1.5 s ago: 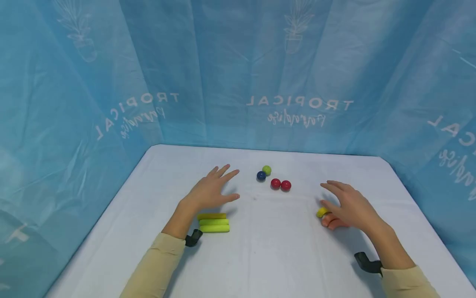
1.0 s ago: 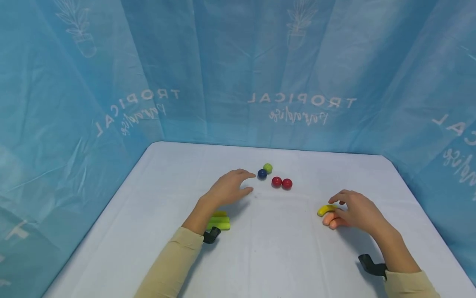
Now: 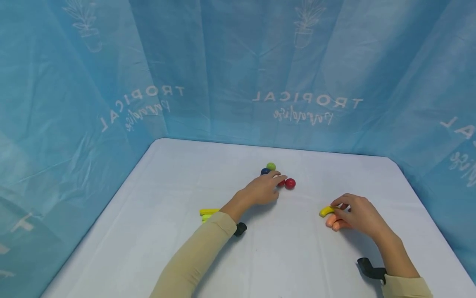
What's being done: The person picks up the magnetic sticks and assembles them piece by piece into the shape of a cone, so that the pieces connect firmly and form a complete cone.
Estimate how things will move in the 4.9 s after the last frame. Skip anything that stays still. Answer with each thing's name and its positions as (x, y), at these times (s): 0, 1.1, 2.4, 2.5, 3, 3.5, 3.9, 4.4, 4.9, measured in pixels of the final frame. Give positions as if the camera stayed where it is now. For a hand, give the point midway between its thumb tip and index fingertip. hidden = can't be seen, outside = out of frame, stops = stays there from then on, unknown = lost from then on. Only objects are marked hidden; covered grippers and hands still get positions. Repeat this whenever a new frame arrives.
red magnetic ball: (280, 183) (273, 192) (267, 196) (267, 197) (266, 200) (265, 202) (264, 204) stops
yellow curved magnetic stick: (329, 210) (332, 210) (326, 205) (325, 205) (321, 204) (315, 204) (311, 204) (304, 203) (297, 201)
left hand: (276, 184) (270, 193) (264, 197) (264, 197) (263, 201) (262, 203) (261, 204) (262, 206) (263, 208)
right hand: (326, 208) (331, 209) (327, 206) (326, 205) (324, 205) (317, 204) (311, 203) (306, 202) (300, 201)

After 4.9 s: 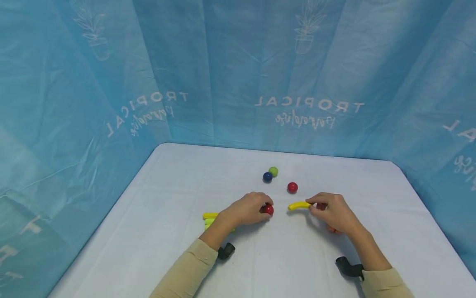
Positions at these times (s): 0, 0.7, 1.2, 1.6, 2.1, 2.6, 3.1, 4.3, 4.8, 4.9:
yellow curved magnetic stick: (300, 204) (293, 206) (288, 206) (288, 206) (288, 212) (285, 216) (282, 219) (278, 222) stops
right hand: (302, 205) (293, 205) (289, 205) (288, 206) (288, 210) (286, 212) (284, 215) (282, 223) (283, 224) (287, 220)

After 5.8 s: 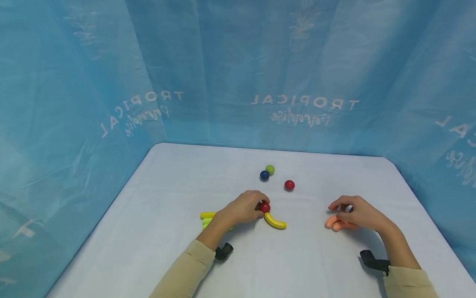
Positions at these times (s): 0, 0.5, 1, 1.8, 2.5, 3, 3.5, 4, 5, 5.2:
peach curved magnetic stick: (333, 219) (336, 218) (333, 215) (321, 209) (307, 204) (301, 204) (294, 203) (287, 203) (276, 201) (275, 200)
right hand: (328, 212) (331, 215) (327, 214) (316, 209) (302, 205) (296, 204) (288, 203) (283, 204) (273, 202) (273, 200)

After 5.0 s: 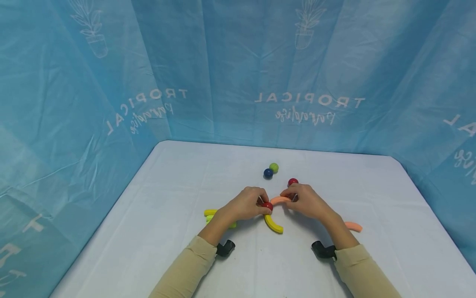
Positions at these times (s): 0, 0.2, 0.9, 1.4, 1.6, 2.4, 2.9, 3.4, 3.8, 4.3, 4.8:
red magnetic ball: (269, 207) (268, 207) (264, 214) stops
red magnetic ball: (293, 182) (293, 182) (293, 182) (293, 182) (293, 182) (293, 182) (293, 184) (293, 187) (290, 190) (286, 196) (284, 199)
right hand: (277, 200) (276, 198) (272, 199) (271, 199) (275, 196) (294, 180) (289, 182) (287, 186) (283, 189) (279, 197) (278, 201)

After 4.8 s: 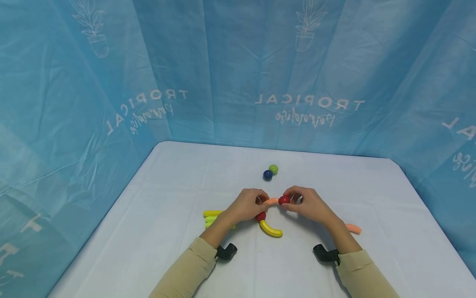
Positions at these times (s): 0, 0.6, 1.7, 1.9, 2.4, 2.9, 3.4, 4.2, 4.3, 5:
peach curved magnetic stick: (271, 201) (270, 203) (271, 199) (271, 198) (266, 197) stops
red magnetic ball: (284, 200) (284, 204) (280, 198) (279, 196) (274, 194) stops
dark blue magnetic ball: (268, 175) (268, 175) (268, 175) (268, 175) (268, 175) (268, 175) (267, 175) (277, 179) (278, 180) (284, 193)
left hand: (263, 203) (264, 203) (270, 218) (269, 224) (262, 225) stops
right hand: (278, 202) (278, 204) (275, 198) (274, 197) (270, 194) (269, 180) (263, 175) (272, 180) (273, 182) (278, 195)

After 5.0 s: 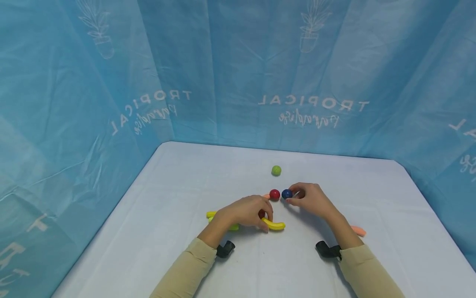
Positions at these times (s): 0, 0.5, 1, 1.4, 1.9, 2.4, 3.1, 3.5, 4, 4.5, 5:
dark blue magnetic ball: (287, 195) (290, 204) (291, 216) (290, 219) (288, 220) stops
peach curved magnetic stick: (358, 231) (358, 231) (358, 231) (358, 231) (358, 231) (358, 231) (358, 231) (358, 231) (353, 233) (334, 218) (317, 209)
left hand: (265, 226) (265, 225) (266, 225) (266, 225) (269, 206) (261, 198) (261, 200) stops
right hand: (282, 196) (285, 205) (286, 218) (284, 221) (284, 222) (282, 221) (313, 216) (333, 222) (343, 230) (327, 218) (310, 210)

